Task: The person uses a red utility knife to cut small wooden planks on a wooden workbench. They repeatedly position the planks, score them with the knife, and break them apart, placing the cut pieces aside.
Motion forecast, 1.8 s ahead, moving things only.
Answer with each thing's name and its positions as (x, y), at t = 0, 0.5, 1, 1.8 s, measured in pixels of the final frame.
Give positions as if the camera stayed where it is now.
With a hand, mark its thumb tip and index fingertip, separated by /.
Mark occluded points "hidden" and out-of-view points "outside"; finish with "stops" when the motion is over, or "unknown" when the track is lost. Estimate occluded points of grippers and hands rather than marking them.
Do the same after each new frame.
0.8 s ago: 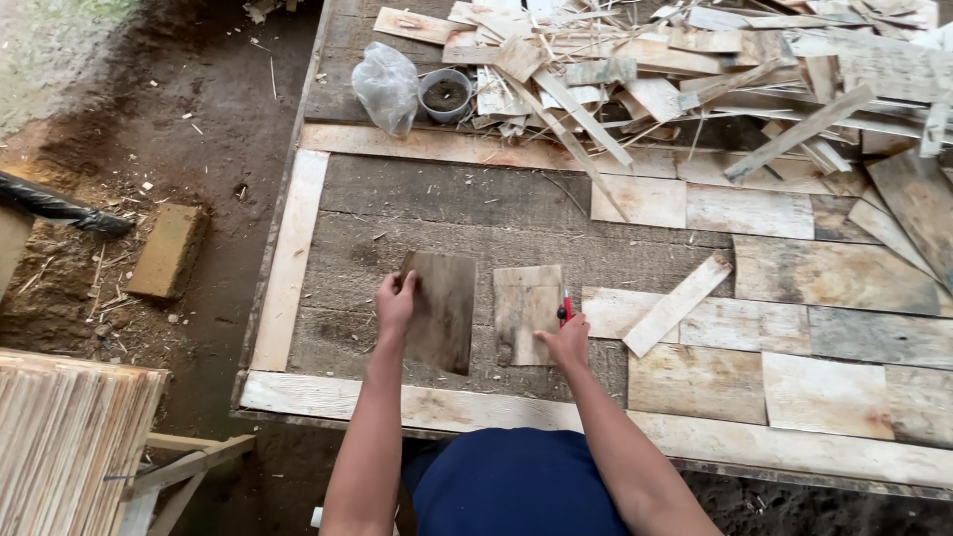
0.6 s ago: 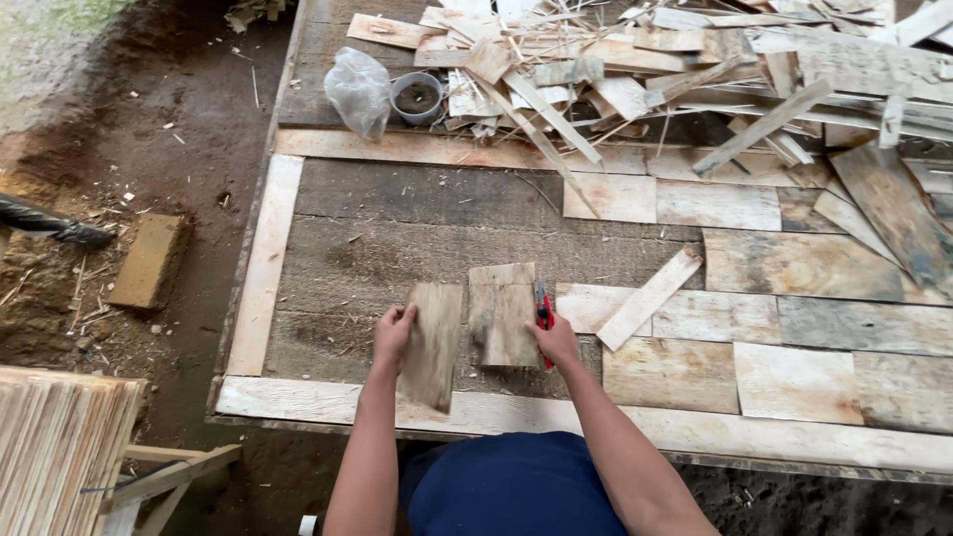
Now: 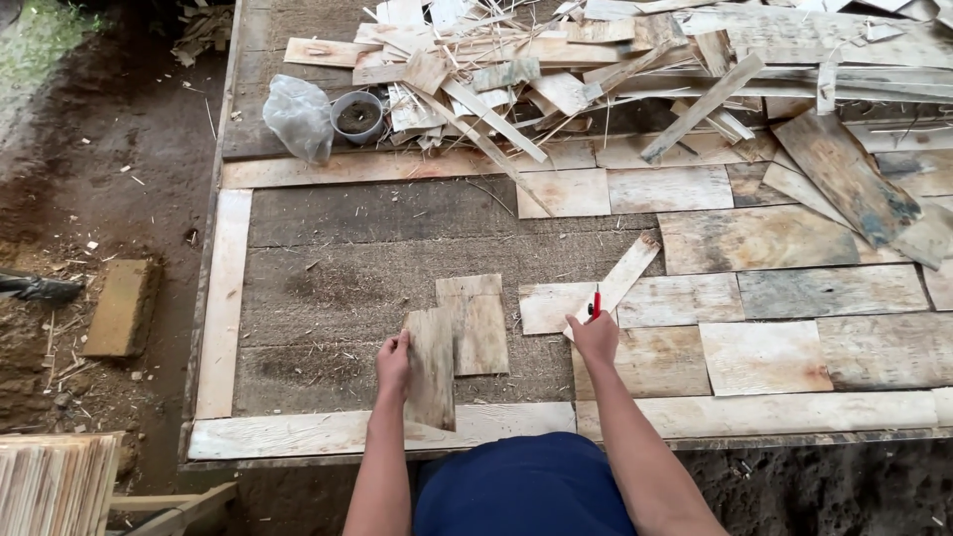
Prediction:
red utility knife: (596, 305) (505, 325) (511, 328) (562, 222)
pale notched wooden plank: (475, 323) (475, 323) (470, 307) (504, 68)
right hand: (567, 318)/(588, 323) (482, 352)/(505, 345) (480, 344)/(498, 342) (528, 223)/(541, 226)

